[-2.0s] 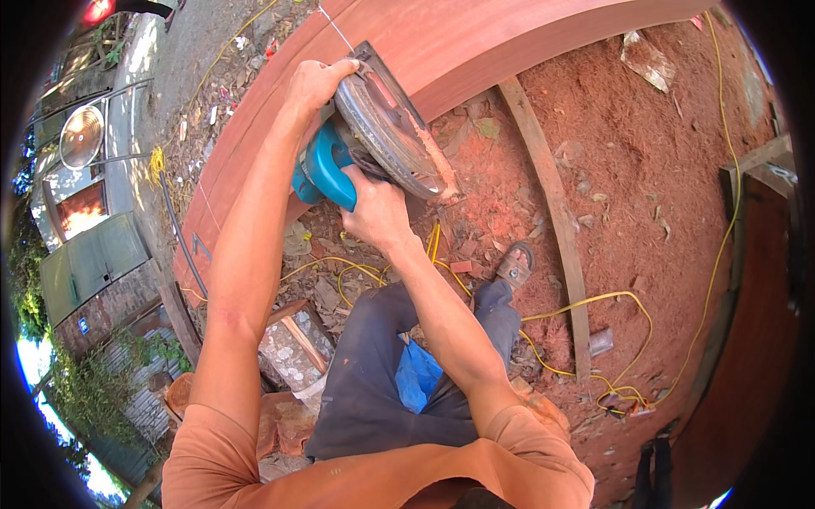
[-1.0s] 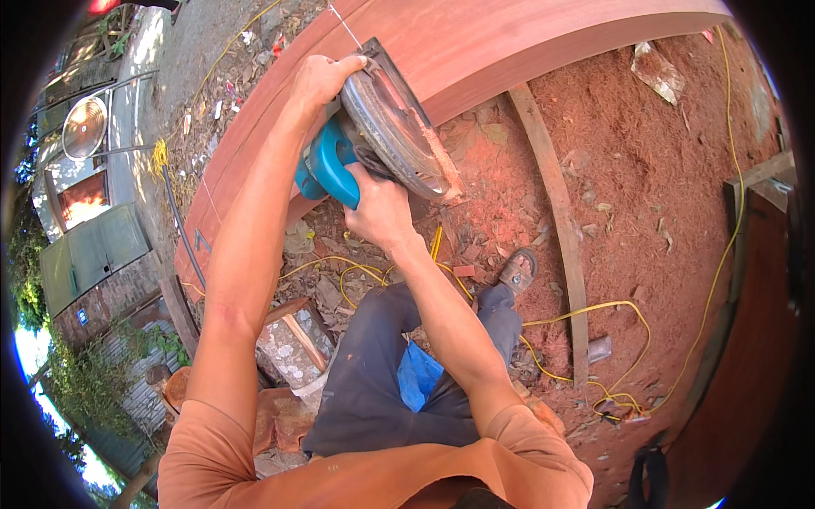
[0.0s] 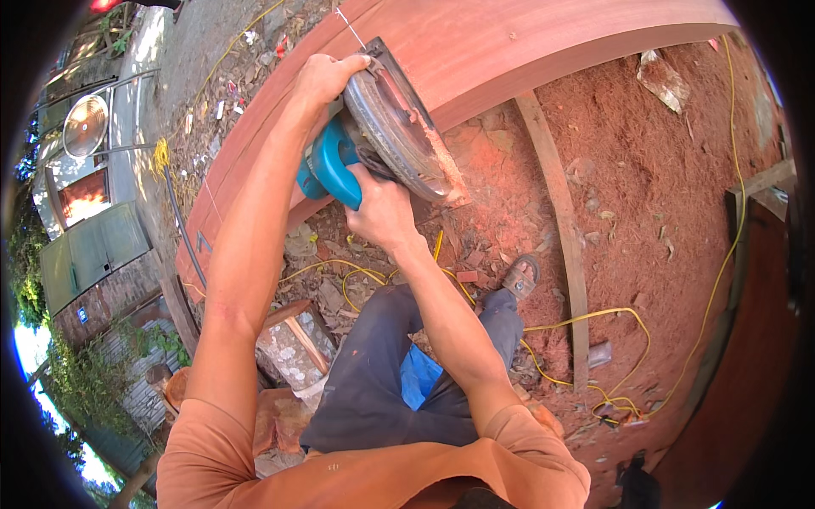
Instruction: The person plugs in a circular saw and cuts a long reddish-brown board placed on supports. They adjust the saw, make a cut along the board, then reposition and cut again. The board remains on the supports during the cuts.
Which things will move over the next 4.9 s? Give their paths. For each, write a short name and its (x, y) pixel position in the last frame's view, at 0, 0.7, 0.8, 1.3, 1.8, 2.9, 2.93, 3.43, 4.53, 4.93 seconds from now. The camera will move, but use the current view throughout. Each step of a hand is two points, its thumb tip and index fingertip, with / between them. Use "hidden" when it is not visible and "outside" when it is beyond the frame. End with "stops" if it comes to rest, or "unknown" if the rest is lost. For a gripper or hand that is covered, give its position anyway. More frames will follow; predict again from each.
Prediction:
teal and silver circular saw: (374, 134) (370, 128) (371, 126) (368, 123) (365, 118) (360, 112) (360, 112) (356, 105) (350, 96) (351, 93)
left hand: (364, 59)/(345, 84) (360, 55)/(340, 81) (361, 54)/(341, 80) (358, 52)/(343, 74) (352, 47)/(338, 66) (345, 37)/(332, 55) (344, 37)/(332, 55) (343, 31)/(328, 49) (336, 28)/(327, 37) (335, 30)/(321, 45)
right hand: (352, 198)/(348, 172) (349, 194)/(346, 170) (348, 191)/(344, 165) (346, 187)/(341, 160) (341, 183)/(337, 155) (336, 169)/(333, 143) (336, 169)/(332, 142) (334, 164)/(330, 133) (329, 156)/(326, 123) (329, 153)/(326, 122)

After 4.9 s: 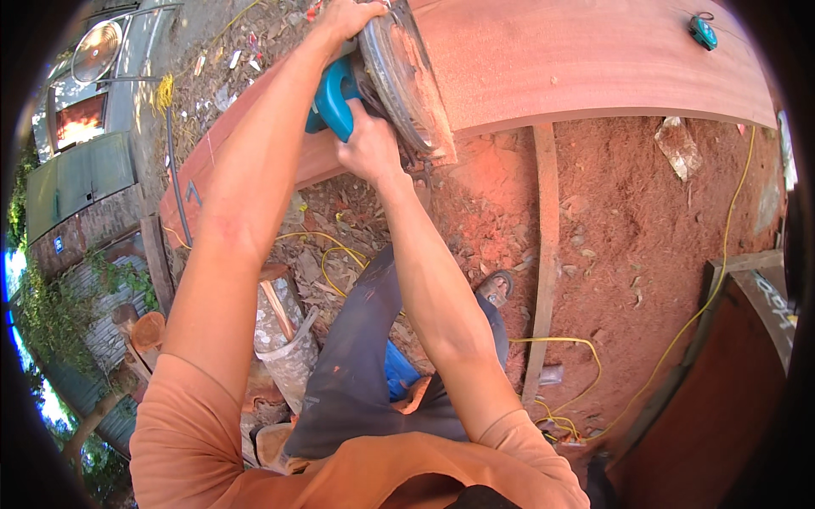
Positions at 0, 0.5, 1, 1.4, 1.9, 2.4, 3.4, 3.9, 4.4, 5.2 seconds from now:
teal and silver circular saw: (378, 81) (377, 76) (375, 71) (373, 68) (373, 64) (372, 61) (372, 57) (371, 51) (370, 47) (367, 34)
left hand: (379, 12)/(359, 23) (379, 4)/(362, 18) (377, 1)/(356, 16) outside/(369, 8) outside/(356, 9) outside/(352, 6) outside outside outside outside
right hand: (343, 138)/(347, 106) (341, 129)/(345, 101) (337, 123)/(344, 96) (335, 118)/(342, 91) (335, 114)/(342, 86) (335, 109)/(341, 80) unknown

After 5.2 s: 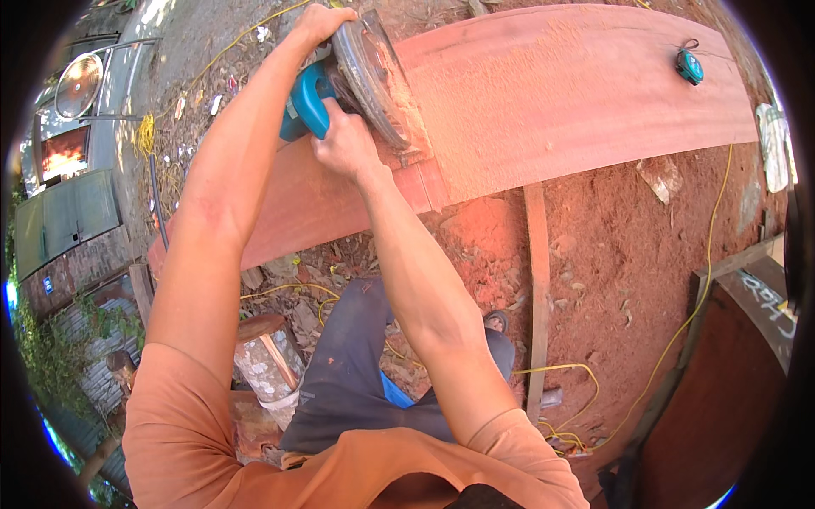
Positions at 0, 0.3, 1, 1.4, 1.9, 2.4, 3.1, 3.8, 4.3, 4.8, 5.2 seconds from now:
teal and silver circular saw: (355, 89) (352, 81) (341, 61) (346, 69) (346, 68) (349, 70) (336, 72) (296, 265) (324, 421) (319, 430) (296, 427)
left hand: (350, 16)/(331, 30) (350, 10)/(333, 25) outside/(333, 6) outside/(333, 14) outside/(337, 23) (350, 2)/(334, 29) (338, 17)/(304, 34) (238, 259)/(246, 256) (269, 428)/(285, 426) (256, 436)/(282, 435) (248, 437)/(266, 442)
right hand: (320, 137)/(324, 107) (316, 128)/(321, 96) (309, 103)/(317, 66) (305, 110)/(311, 71) (311, 118)/(316, 81) (313, 121)/(321, 86) (333, 162)/(336, 135) (357, 335)/(351, 298) (397, 450)/(384, 430) (394, 425)/(381, 409) (378, 437)/(365, 422)

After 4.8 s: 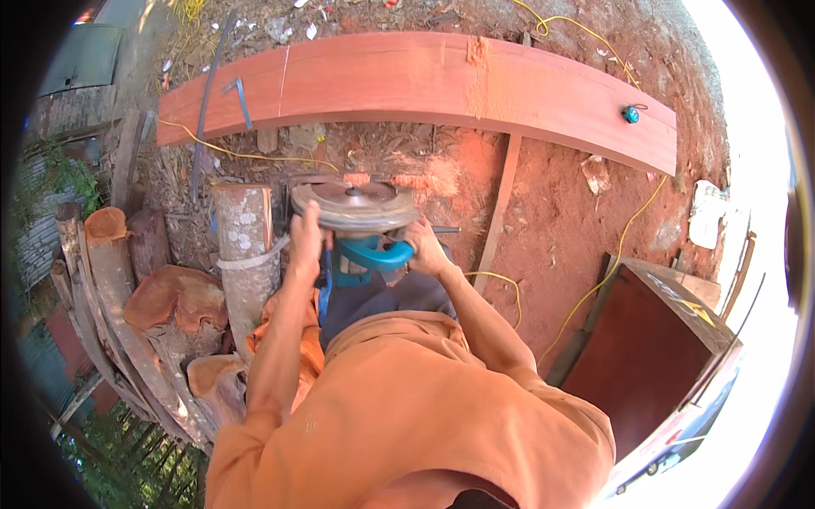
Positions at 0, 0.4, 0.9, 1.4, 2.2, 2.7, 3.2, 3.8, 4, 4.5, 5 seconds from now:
teal and silver circular saw: (357, 225) (338, 219) (280, 183) (239, 163) (255, 187) (248, 146) (244, 74) outside outside outside outside
yellow power cord: (484, 274) (484, 274) (404, 216) (342, 161) (348, 206) (348, 206) (338, 176) (385, 195) (388, 189) (311, 103) (347, 19)
left hand: (330, 196)/(340, 210) (303, 209)/(315, 219) (260, 189)/(266, 190) (221, 176)/(228, 168) (224, 179)/(240, 183) (216, 129)/(227, 137) (195, 46)/(209, 61) outside outside outside outside
right hand: (401, 249)/(396, 232) (389, 253)/(386, 236) (397, 209)/(401, 206) (301, 182)/(307, 179) (248, 232)/(254, 224) (312, 241)/(322, 235) (336, 176)/(350, 182) (388, 311)/(383, 315) (357, 318)/(350, 318) (226, 181)/(236, 191) (351, 10)/(353, 18)

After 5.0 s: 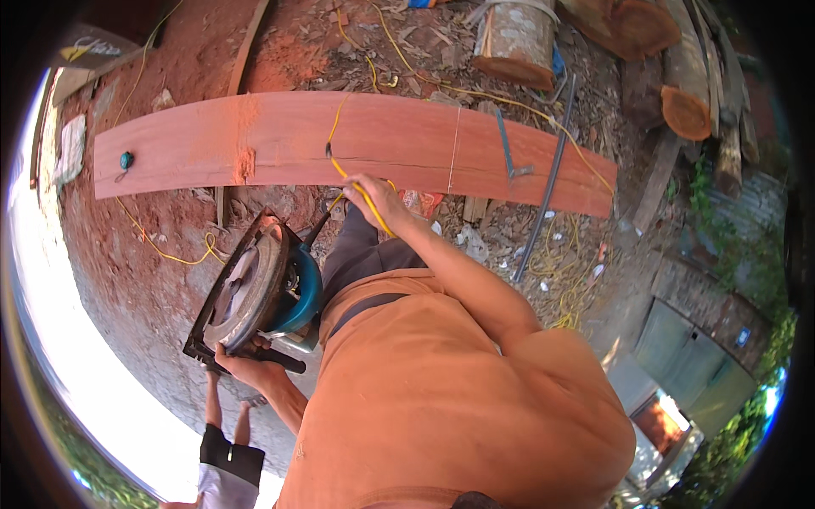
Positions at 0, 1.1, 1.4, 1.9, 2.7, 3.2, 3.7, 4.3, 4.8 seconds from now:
teal and silver circular saw: (259, 293) (401, 286) (404, 264) (421, 237) (410, 219) (419, 220) stops
yellow power cord: (357, 187) (362, 243) stops
left hand: (215, 344)/(236, 332) (376, 271)/(377, 275) (406, 233)/(402, 242) (449, 197)/(428, 186) (440, 235)/(456, 216) (447, 181)/(430, 177) (452, 180)/(434, 171) (453, 179)/(437, 173) (446, 176)/(428, 171)
right hand: (349, 195)/(351, 189) (394, 349)/(406, 334) (373, 317)/(373, 299) (398, 256)/(412, 241) (396, 241)/(409, 229) (397, 239)/(410, 225) (400, 236)/(412, 224) (400, 237)/(409, 224) (394, 237)/(405, 225)

